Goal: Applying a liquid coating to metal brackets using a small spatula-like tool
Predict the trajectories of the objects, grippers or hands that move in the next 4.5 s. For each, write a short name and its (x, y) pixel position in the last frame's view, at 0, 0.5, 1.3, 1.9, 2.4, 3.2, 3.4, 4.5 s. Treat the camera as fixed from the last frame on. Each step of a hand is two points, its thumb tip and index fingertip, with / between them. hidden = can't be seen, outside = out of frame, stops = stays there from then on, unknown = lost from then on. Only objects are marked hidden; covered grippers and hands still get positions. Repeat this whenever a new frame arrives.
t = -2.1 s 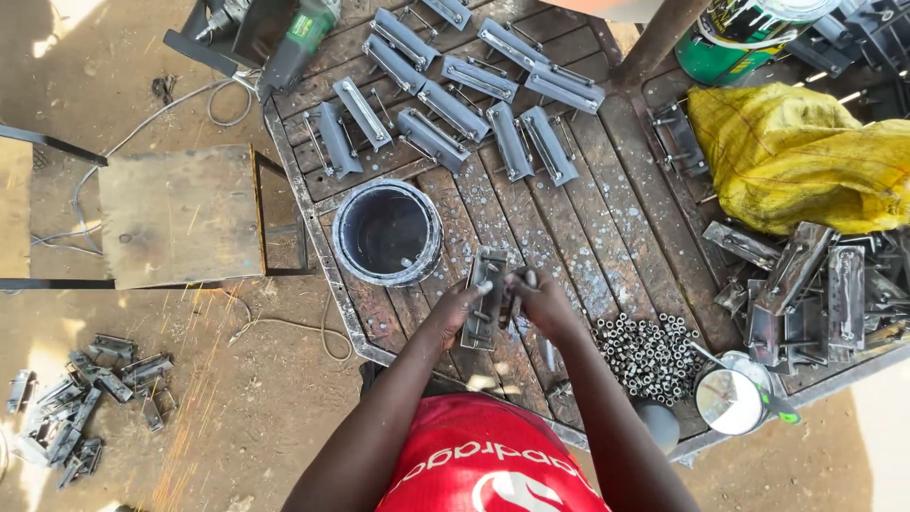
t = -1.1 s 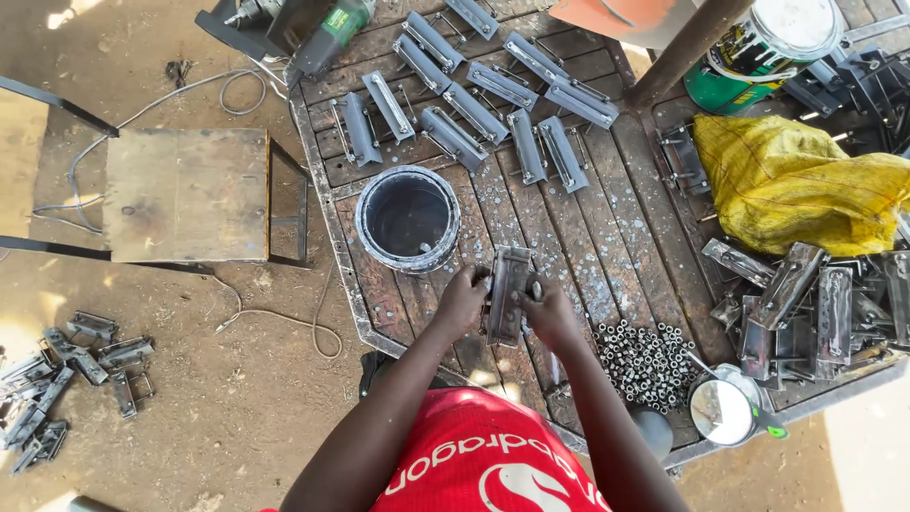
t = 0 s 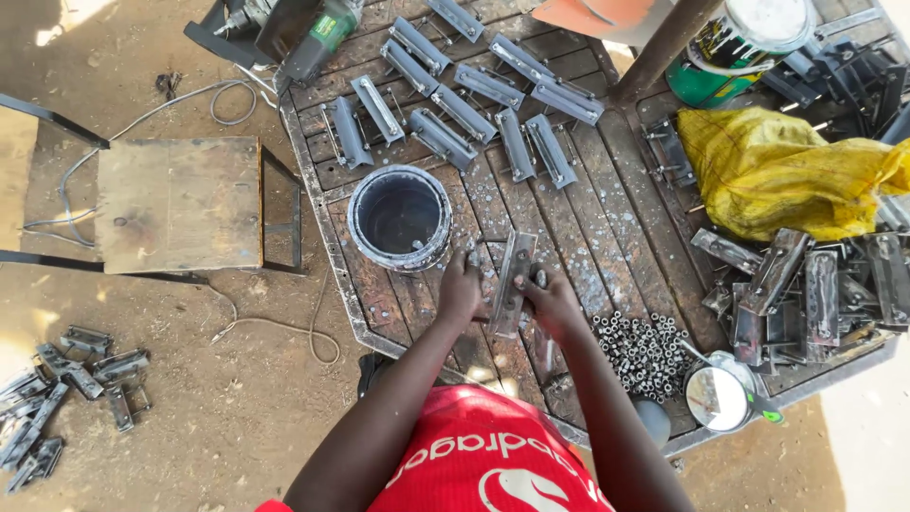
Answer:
metal angle bracket with holes: (512, 284) (506, 290) (518, 289) (529, 286) (545, 259) (541, 261) (525, 259) (392, 185)
flat paint brush coated in gray: (542, 316) (534, 293) (548, 321) (551, 320) (557, 305) (568, 302) (570, 305) (506, 227)
long thin metal bolt: (493, 242) hidden hidden (503, 266) (484, 272) stops
long thin metal bolt: (481, 319) hidden hidden (498, 303) hidden hidden hidden (497, 299)
left hand: (470, 265)/(475, 259) (495, 273)/(495, 282) (499, 272)/(503, 275) (495, 274)/(496, 271) (487, 279)/(498, 303) (511, 284)/(506, 287) (510, 289)/(507, 291) (372, 226)/(381, 218)
right hand: (512, 282)/(518, 286) (508, 293)/(514, 292) (519, 286)/(521, 286) (530, 279)/(530, 286) (551, 261)/(554, 260) (551, 264)/(552, 257) (546, 263)/(548, 256) (567, 188)/(523, 211)

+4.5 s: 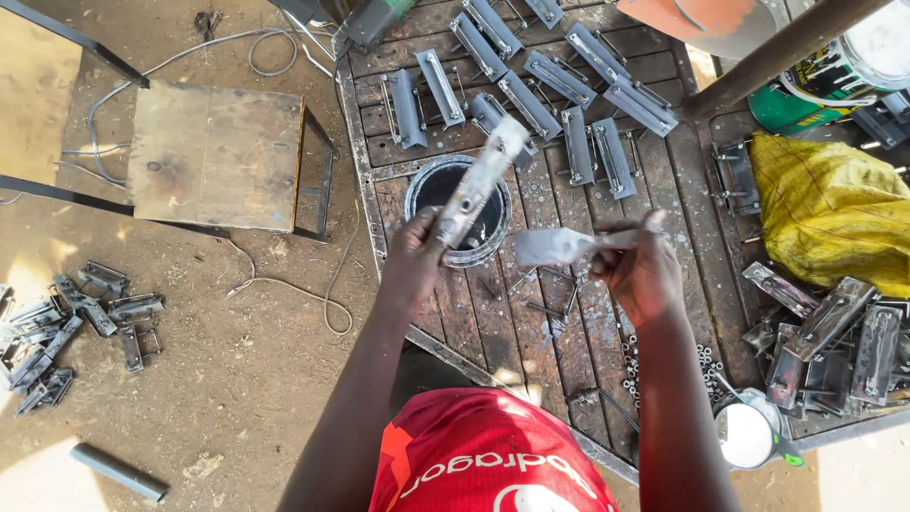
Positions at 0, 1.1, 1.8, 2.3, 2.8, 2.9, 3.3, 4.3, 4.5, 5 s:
metal angle bracket with holes: (476, 185) (402, 172) (437, 198) (423, 205) (427, 212) (426, 208) (396, 191) (392, 192) (397, 196) (418, 208)
flat paint brush coated in gray: (583, 243) (469, 194) (513, 170) (531, 166) (540, 175) (529, 175) (480, 192) (458, 197) (489, 195) (518, 184)
left hand: (450, 226)/(457, 217) (374, 211)/(381, 210) (390, 208)/(404, 216) (373, 216)/(386, 231) (381, 214)/(395, 225) (380, 212)/(395, 222) (347, 204)/(362, 215) (345, 207)/(362, 221) (353, 203)/(367, 220) (381, 215)/(392, 233)
right hand: (660, 213)/(603, 228) (478, 197)/(476, 184) (555, 146)/(537, 156) (563, 146)/(552, 155) (573, 160)/(561, 165) (563, 161)/(552, 168) (480, 197)/(479, 183) (444, 207)/(451, 199) (504, 185)/(500, 204) (558, 166)/(541, 180)

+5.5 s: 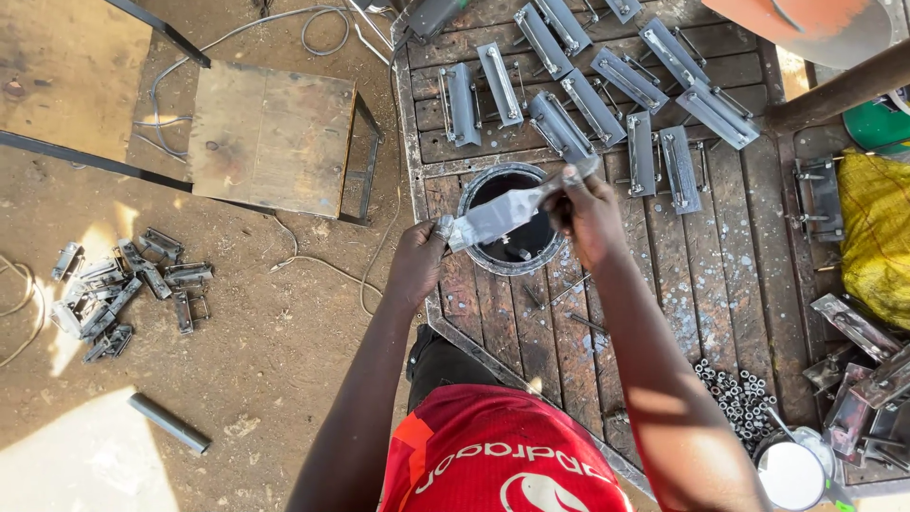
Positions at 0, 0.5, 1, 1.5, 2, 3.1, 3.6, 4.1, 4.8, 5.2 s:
metal angle bracket with holes: (481, 223) (477, 224) (482, 223) (478, 226) (505, 222) (492, 234) (493, 227) (501, 239) (514, 226) (500, 230)
flat paint brush coated in gray: (536, 196) (537, 197) (547, 197) (593, 185) (550, 231) (611, 196) (607, 203) (584, 199) (566, 215) (624, 187)
left hand: (447, 220)/(458, 239) (437, 220)/(448, 239) (443, 221)/(458, 232) (431, 229)/(440, 240) (459, 236)/(460, 250) (449, 245)/(439, 263) (452, 245)/(446, 261) (470, 239)/(462, 259) (462, 241)/(472, 250) (447, 240)/(465, 240)
right hand: (571, 173)/(556, 181) (580, 174)/(564, 181) (592, 178)/(574, 184) (637, 175)/(618, 177) (597, 214)/(577, 213) (659, 192)/(642, 191) (657, 197)/(642, 197) (630, 186)/(616, 188) (622, 200)/(597, 199) (675, 177)/(654, 177)

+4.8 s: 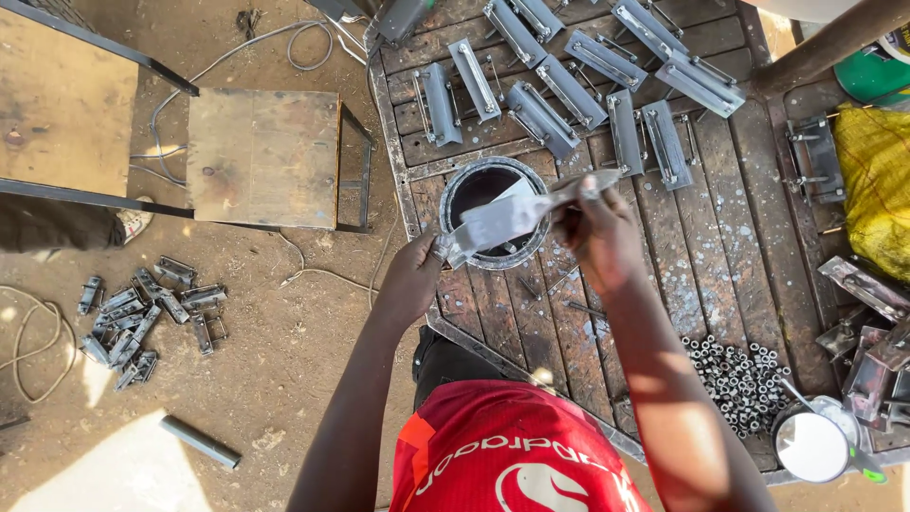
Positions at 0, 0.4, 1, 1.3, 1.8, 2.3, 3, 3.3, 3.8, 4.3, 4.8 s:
metal angle bracket with holes: (488, 220) (474, 226) (474, 231) (475, 222) (482, 219) (483, 220) (481, 227) (493, 219) (468, 183) (475, 179) (486, 186)
flat paint brush coated in gray: (539, 205) (598, 169) (550, 197) (601, 175) (592, 186) (613, 191) (633, 192) (571, 176) (549, 168) (547, 170) (591, 179)
left hand: (436, 241)/(449, 249) (422, 242)/(441, 240) (429, 235)/(442, 248) (427, 237)/(432, 251) (434, 237)/(436, 257) (432, 235)/(444, 250) (435, 240)/(444, 235) (437, 247)/(447, 233) (422, 210)/(433, 209) (425, 206)/(434, 199) (437, 201)/(444, 196)
right hand: (591, 184)/(568, 185) (647, 155)/(627, 156) (594, 181)/(576, 177) (657, 168)/(639, 169) (641, 177)/(623, 169) (666, 186)/(642, 182) (685, 173)/(667, 182) (612, 173)/(596, 165) (588, 168)/(573, 154) (585, 169)/(567, 156) (597, 182)/(580, 174)

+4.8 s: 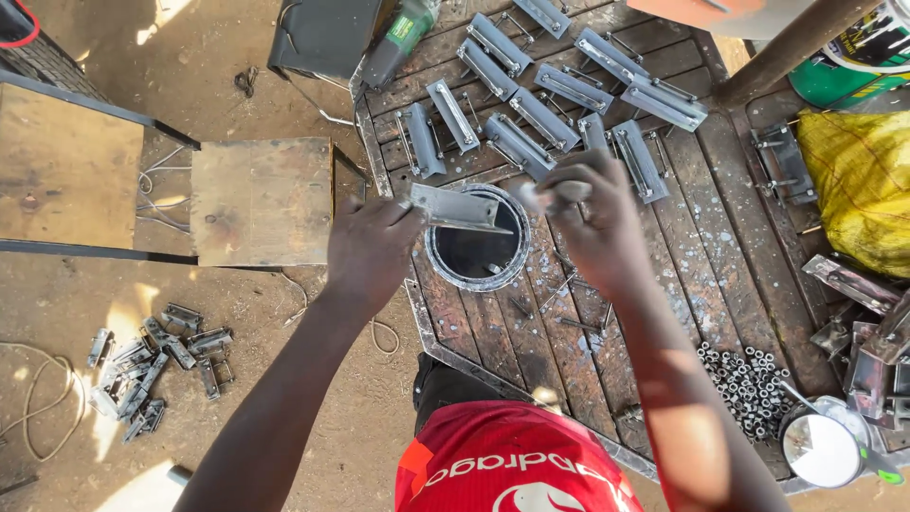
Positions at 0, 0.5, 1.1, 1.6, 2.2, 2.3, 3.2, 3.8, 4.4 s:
metal angle bracket with holes: (458, 209) (456, 208) (441, 239) (442, 238) (422, 229) (436, 232) (459, 255) (441, 254) (445, 245)
flat paint brush coated in gray: (550, 195) (475, 236) (455, 263) (463, 277) (569, 223) (562, 223) (485, 265) (575, 221) (567, 218)
left hand: (413, 226)/(419, 221) (448, 230)/(451, 225) (440, 255)/(455, 272) (425, 269)/(447, 282) (382, 252)/(397, 254) (398, 256)/(419, 264) (426, 270)/(438, 284) (402, 280)/(411, 297) (409, 271)/(414, 290)
right hand: (556, 197)/(539, 191) (461, 240)/(468, 229) (445, 262)/(452, 252) (466, 283)/(460, 265) (612, 194)/(597, 216) (597, 199)/(588, 212) (498, 279)/(491, 264) (589, 226)/(587, 215) (593, 219)/(581, 212)

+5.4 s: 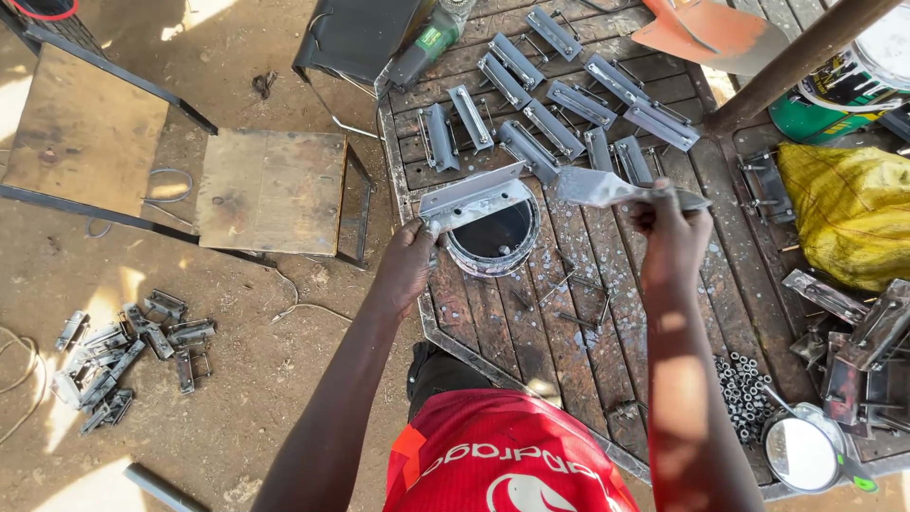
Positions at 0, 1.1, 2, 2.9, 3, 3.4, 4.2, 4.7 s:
metal angle bracket with holes: (473, 198) (455, 198) (461, 215) (502, 212) (498, 212) (490, 210) (503, 218) (501, 213)
flat paint brush coated in gray: (627, 193) (594, 182) (568, 194) (547, 195) (571, 197) (592, 199) (544, 203) (587, 189)
left hand: (434, 223)/(447, 234) (415, 224)/(428, 230) (426, 229)/(437, 247) (466, 221)/(476, 242) (460, 222)/(470, 241) (452, 223)/(463, 239) (461, 222)/(471, 237) (459, 224)/(466, 245)
right hand: (661, 184)/(650, 192) (614, 172)/(606, 183) (602, 173)/(596, 190) (571, 167)/(563, 184) (599, 174)/(589, 191) (627, 179)/(616, 194) (571, 178)/(560, 193) (620, 189)/(603, 184)

